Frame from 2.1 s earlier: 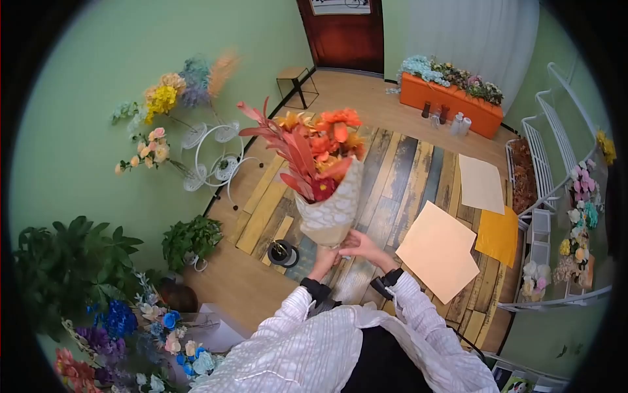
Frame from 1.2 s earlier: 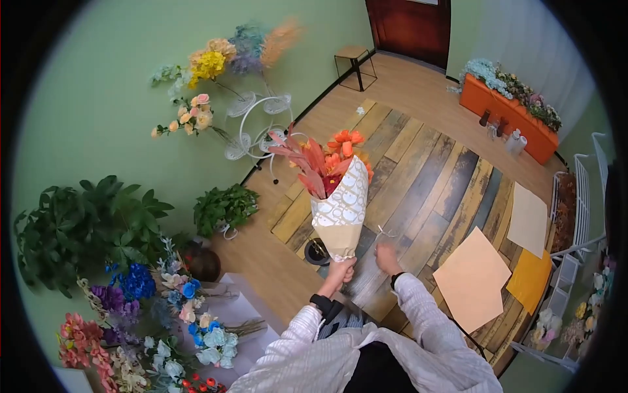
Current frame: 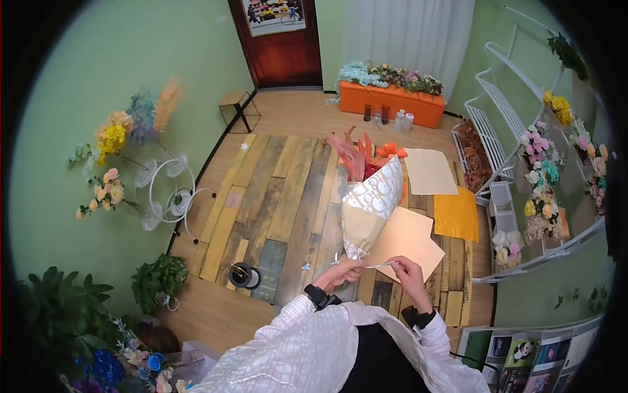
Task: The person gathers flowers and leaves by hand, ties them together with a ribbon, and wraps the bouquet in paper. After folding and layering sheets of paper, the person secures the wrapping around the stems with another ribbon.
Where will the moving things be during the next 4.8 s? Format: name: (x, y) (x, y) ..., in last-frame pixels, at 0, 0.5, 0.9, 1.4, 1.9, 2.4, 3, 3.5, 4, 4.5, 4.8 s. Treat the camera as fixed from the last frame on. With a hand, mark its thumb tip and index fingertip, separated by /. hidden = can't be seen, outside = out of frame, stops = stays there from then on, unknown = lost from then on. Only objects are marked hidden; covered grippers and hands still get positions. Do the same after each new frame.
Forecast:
paper-wrapped bouquet of orange flowers and red leaves: (370, 197) (386, 191) (391, 199) (382, 190) (381, 190) (393, 192) (431, 220) (410, 205) (401, 203) (389, 206) (373, 201)
thin white ribbon piece: (373, 265) (374, 265) (368, 258) (375, 255) (385, 259) (389, 257) (377, 255) (375, 242) (361, 245) (350, 258) (362, 257)
left hand: (365, 260)/(356, 267) (373, 251)/(368, 260) (382, 254)/(377, 263) (368, 241)/(366, 261) (348, 230)/(365, 257) (362, 234)/(372, 265) (382, 250)/(385, 262) (373, 244)/(372, 248) (364, 248)/(362, 252) (347, 235)/(361, 257) (341, 234)/(355, 253)
right hand: (393, 263)/(390, 262) (399, 262)/(396, 261) (383, 244)/(378, 241) (394, 260)/(393, 257) (416, 269)/(415, 268) (420, 256)/(417, 257) (362, 239)/(356, 234) (374, 232)/(381, 230) (363, 221)/(367, 222) (352, 249)/(353, 248) (366, 258)/(367, 256)

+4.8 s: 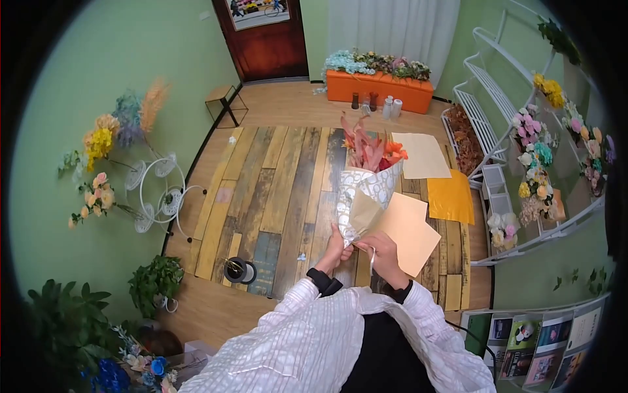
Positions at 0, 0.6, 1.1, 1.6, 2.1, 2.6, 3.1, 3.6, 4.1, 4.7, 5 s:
paper-wrapped bouquet of orange flowers and red leaves: (365, 187) (352, 169) (390, 174) (409, 189) (388, 178) (356, 174) (358, 168) (362, 177) (361, 200) (374, 216) (374, 217)
thin white ribbon piece: (356, 245) (350, 234) (361, 243) (365, 239) (345, 218) (347, 239) (354, 231) (350, 238) (345, 249) (352, 253) (357, 255)
left hand: (333, 222)/(350, 241) (343, 227)/(354, 233) (361, 233)/(362, 246) (365, 226)/(368, 230) (353, 228)/(350, 226) (332, 223)/(345, 232) (354, 230)/(358, 239) (346, 229)/(353, 234) (336, 238)/(335, 240) (349, 250)/(346, 252) (358, 254)/(351, 254)
right hand: (361, 246)/(362, 243) (373, 225)/(368, 229) (370, 222)/(368, 216) (377, 233)/(369, 234) (347, 214)/(352, 213) (349, 232)/(351, 232) (365, 230)/(364, 234) (356, 236)/(356, 240) (349, 251)/(350, 249) (354, 262)/(355, 255) (358, 261)/(360, 257)

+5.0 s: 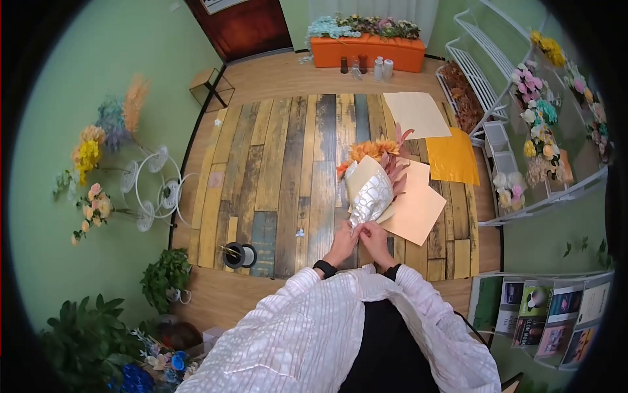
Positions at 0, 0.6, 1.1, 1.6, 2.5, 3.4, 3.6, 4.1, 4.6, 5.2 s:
paper-wrapped bouquet of orange flowers and red leaves: (371, 184) (371, 181) (371, 181) (369, 186) (363, 192) (366, 190) (366, 191) (358, 194) (353, 191) (347, 186)
thin white ribbon piece: (356, 226) (354, 223) (351, 221) (358, 237) (356, 241) (345, 243) (349, 240) (344, 242) (343, 239) (341, 233)
left hand: (357, 225)/(350, 226) (349, 226)/(348, 226) (342, 225)/(342, 221) (357, 233)/(364, 242) (353, 240)/(355, 247) (350, 241)/(347, 235) (343, 238)/(344, 237) (334, 237)/(344, 242) (334, 237)/(336, 249) (339, 232)/(337, 232)
right hand: (358, 232)/(359, 228) (358, 221)/(358, 217) (359, 224)/(358, 222) (360, 232)/(360, 230) (377, 245)/(378, 243) (350, 239)/(346, 233) (349, 240)/(346, 231) (366, 242)/(365, 240) (358, 239)/(358, 239) (347, 237)/(346, 230)

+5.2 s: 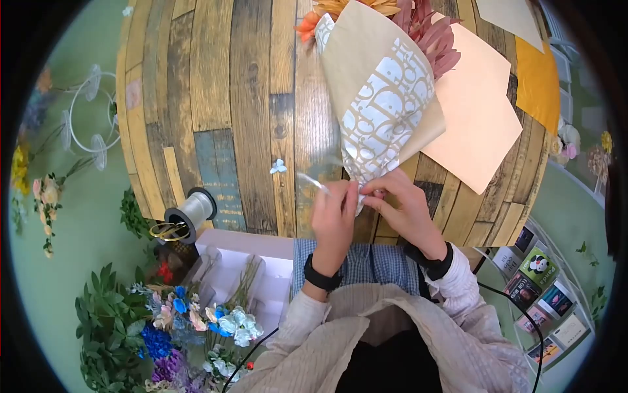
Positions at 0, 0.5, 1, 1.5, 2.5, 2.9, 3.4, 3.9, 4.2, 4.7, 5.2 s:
thin white ribbon piece: (357, 191) (358, 198) (361, 186) (359, 183) (351, 193) (357, 196) (358, 183) (354, 177) (350, 181) (363, 178) (351, 183)
left hand: (353, 186)/(350, 188) (364, 195)/(362, 187) (341, 186)/(353, 172) (344, 180)/(350, 173) (341, 194)/(351, 179) (348, 202)/(354, 182) (348, 193)/(349, 177) (341, 173)/(353, 169) (346, 178)/(355, 174) (354, 181)/(355, 174) (353, 185)/(351, 179)
right hand: (370, 201)/(369, 188) (369, 194)/(368, 182) (369, 191)/(369, 183) (364, 192)/(366, 185) (360, 201)/(359, 194) (363, 206)/(362, 198) (373, 193)/(367, 189) (368, 190)/(366, 188) (366, 190)/(362, 189) (379, 191)/(384, 179) (371, 188)/(367, 174)

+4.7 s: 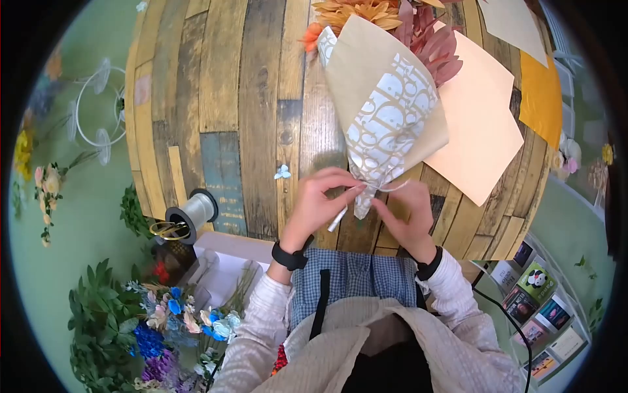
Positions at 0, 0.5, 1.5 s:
thin white ribbon piece: (367, 188) (355, 192) (354, 195)
right hand: (382, 201)/(387, 189) (374, 198)/(371, 184) (371, 196)/(365, 179)

